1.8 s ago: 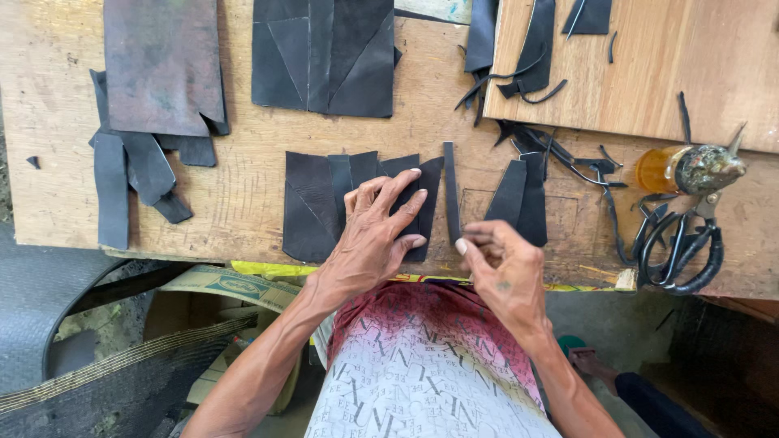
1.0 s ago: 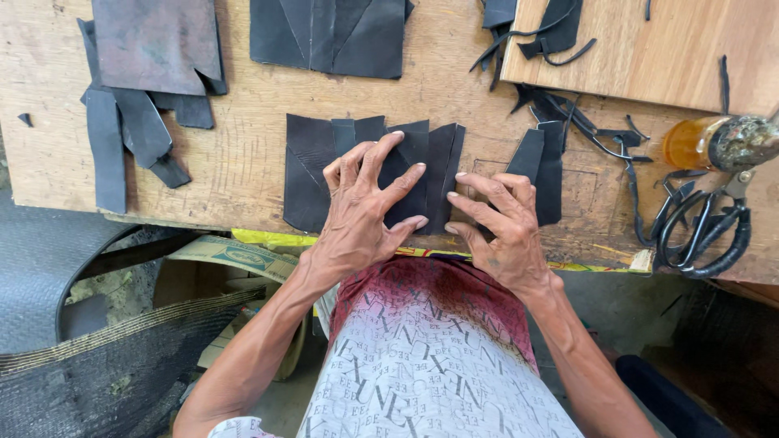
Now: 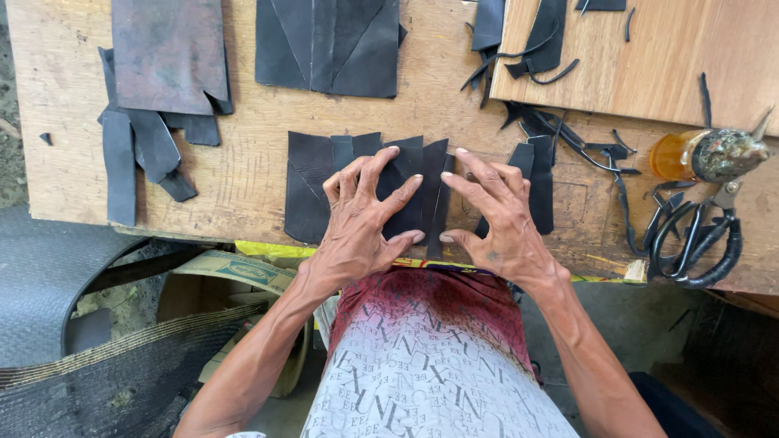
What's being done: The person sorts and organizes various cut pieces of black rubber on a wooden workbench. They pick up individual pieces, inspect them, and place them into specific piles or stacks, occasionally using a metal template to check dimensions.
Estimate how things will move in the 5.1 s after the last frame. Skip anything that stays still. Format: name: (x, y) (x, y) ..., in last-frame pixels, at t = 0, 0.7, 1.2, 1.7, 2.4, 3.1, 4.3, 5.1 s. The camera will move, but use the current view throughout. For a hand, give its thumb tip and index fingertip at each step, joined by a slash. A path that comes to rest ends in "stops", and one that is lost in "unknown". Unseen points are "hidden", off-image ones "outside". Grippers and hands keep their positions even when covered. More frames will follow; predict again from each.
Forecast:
left hand: (417, 241)/(418, 182) (412, 244)/(419, 186) (416, 243)/(421, 184) (417, 243)/(421, 184) (425, 245)/(425, 185) (423, 228)/(428, 180) (424, 233)/(445, 176) (420, 239)/(450, 161)
right hand: (442, 246)/(446, 177) (445, 265)/(447, 214) (441, 263)/(448, 213) (440, 260)/(446, 211) (438, 256)/(451, 195) (440, 235)/(449, 196) (447, 245)/(449, 197) (451, 245)/(446, 198)

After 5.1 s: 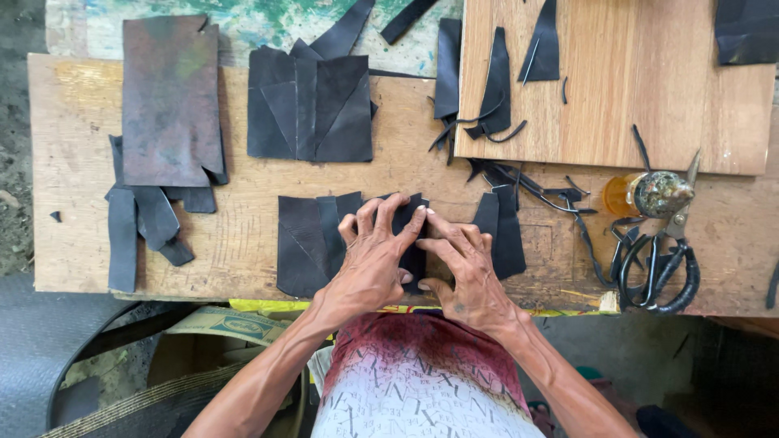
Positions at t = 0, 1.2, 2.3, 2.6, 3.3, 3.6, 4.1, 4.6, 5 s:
narrow black rubber strip: (422, 243) (413, 258) stops
tapered black rubber piece with narrow tip: (497, 88) (497, 88) (497, 88) (497, 88) (497, 88) (497, 88) (497, 88) (497, 88) (482, 96)
slightly curved black rubber strip: (448, 68) (448, 68) (448, 68) (448, 68) (448, 68) (448, 68) (448, 68) (448, 68) (423, 56)
trapezoid black rubber piece: (486, 217) (470, 243) (537, 245) stops
left hand: (402, 284)/(422, 212) (313, 296)/(314, 281) (294, 375)/(325, 358) (388, 304)/(388, 303) (278, 192)/(279, 166) outside/(152, 191) (368, 122)/(375, 115) (432, 61)/(415, 26) (429, 29)/outside
right hand: (429, 288)/(420, 244) (463, 295)/(476, 248) (487, 277)/(493, 246) (450, 267)/(449, 235) (507, 220)/(508, 193) (588, 108)/(587, 77) outside (485, 87)/(498, 63) (483, 78)/(498, 60)

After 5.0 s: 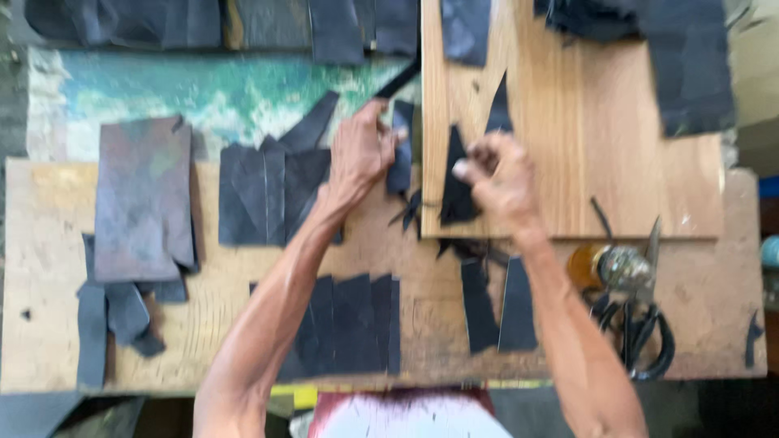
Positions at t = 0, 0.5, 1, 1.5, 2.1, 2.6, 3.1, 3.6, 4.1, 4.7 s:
tapered black rubber piece with narrow tip: (458, 183) (430, 331) (423, 329) (423, 329) (430, 342) (503, 217) (498, 203) stops
rusty rectangular metal template: (146, 198) (146, 198) (146, 198) (146, 198) (146, 198) (146, 198) (146, 198) (156, 199) (38, 158) (43, 169)
black rubber patchwork sheet: (274, 196) (274, 196) (274, 196) (274, 196) (274, 196) (274, 196) (274, 196) (274, 196) (274, 196) (308, 188)
left hand: (404, 123)/(387, 93) (331, 289)/(324, 266) (315, 347)/(310, 332) (321, 358)/(317, 345) (335, 361)/(331, 347) (322, 364)/(328, 359) (309, 392)/(297, 377) (134, 212)/(42, 182) outside outside
right hand: (457, 165)/(470, 150) (429, 331)/(438, 300) (433, 346)/(435, 312) (422, 366)/(430, 322) (424, 353)/(444, 316) (503, 214)/(523, 201) (366, 264)/(387, 275) (309, 245)/(304, 188) (307, 229)/(319, 151) (343, 192)/(349, 149)

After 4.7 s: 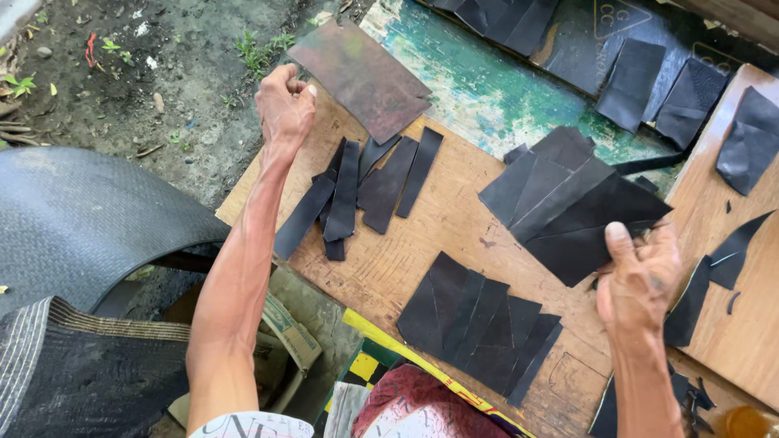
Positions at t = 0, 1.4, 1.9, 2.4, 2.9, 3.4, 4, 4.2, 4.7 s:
black rubber patchwork sheet: (572, 207) (540, 190) stops
wide black rubber strip: (303, 218) (303, 218) (303, 209) (302, 201) (356, 241) (475, 315) (432, 296) (364, 237) (358, 216)
black rubber strip with angled end: (343, 191) (343, 191) (360, 173) (421, 206) stops
left hand: (311, 87)/(300, 66) (302, 196)/(291, 184) (355, 211)/(344, 193) (304, 207)/(282, 194) (345, 238)/(343, 224) (468, 311)/(468, 297) (437, 270)/(437, 270) (372, 212)/(355, 196) (391, 236)/(394, 224)
right hand: (612, 226)/(635, 199) (536, 424)/(532, 434) (514, 430)/outside (507, 418)/outside (517, 401)/(505, 427) (467, 365)/(459, 348) (479, 410)/(462, 407) (501, 407)/(498, 414) (551, 401)/(550, 413)

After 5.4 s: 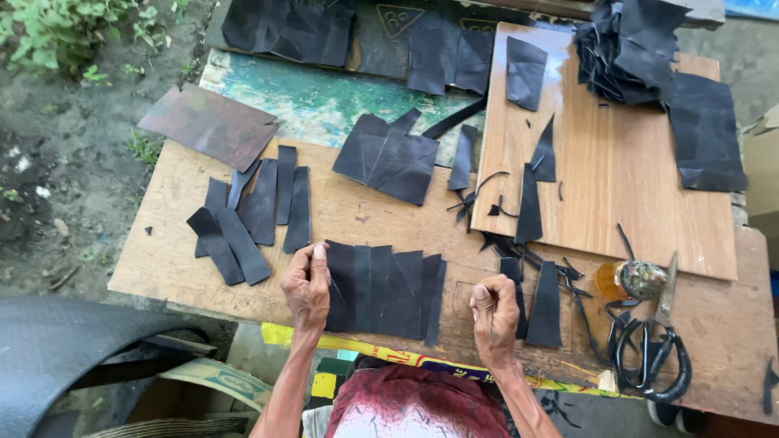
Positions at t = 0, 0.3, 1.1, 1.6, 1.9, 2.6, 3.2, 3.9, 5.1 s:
tapered black rubber piece with narrow tip: (529, 208) (529, 208) (529, 208) (529, 208) (529, 208) (529, 208) (529, 208) (529, 208) (516, 169)
pointed triangular black rubber piece: (544, 155) (544, 155) (544, 155) (544, 155) (544, 155) (544, 155) (544, 155) (536, 168) (534, 109)
left hand: (319, 249)/(327, 248) (323, 248)/(330, 247) (329, 253)/(326, 244) (343, 256)/(336, 244) (362, 258)/(363, 251) (373, 256)/(372, 253) (375, 256)/(375, 251) (375, 258)/(375, 254) (380, 263)/(380, 259)
right hand: (475, 288)/(480, 296) (467, 287)/(470, 300) (469, 279)/(474, 291) (494, 282)/(496, 293) (511, 267)/(504, 270) (584, 137)/(570, 115) (569, 183)/(552, 185) (545, 154)/(546, 144) (537, 178)/(522, 170)

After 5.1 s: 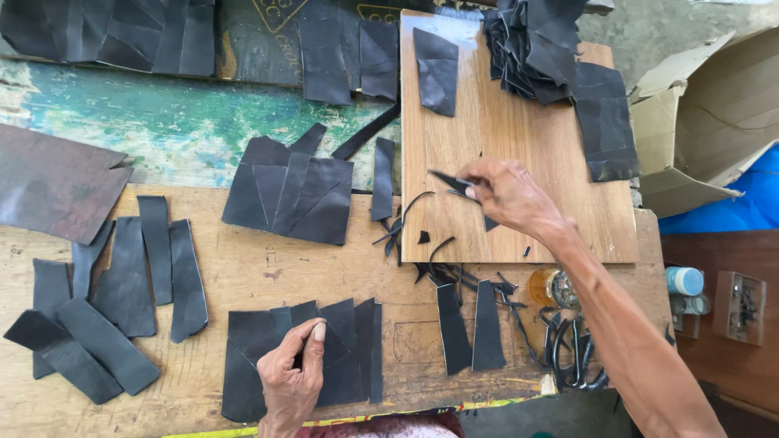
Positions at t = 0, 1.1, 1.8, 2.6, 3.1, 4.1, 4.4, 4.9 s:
tapered black rubber piece with narrow tip: (455, 184) (450, 191) (468, 206) stops
slightly curved black rubber strip: (382, 179) (381, 168) (342, 192) (373, 254) (436, 244) stops
bunch of thin black rubber trimmings: (393, 234) (393, 234) (379, 288) (451, 271) (449, 291) stops
left hand: (320, 326)/(318, 319) (383, 187)/(361, 153) (331, 183)/(329, 178) (344, 222)/(327, 203) (429, 254)/(425, 214) (365, 231)/(371, 231) (371, 239)/(366, 248) (315, 342)/(322, 334)
right hand: (478, 192)/(461, 183) (441, 210)/(437, 211) (399, 298)/(386, 268) (451, 309)/(444, 305) (497, 209)/(485, 196) (490, 215)/(482, 201) (490, 216)/(486, 210) (516, 184)/(524, 214)

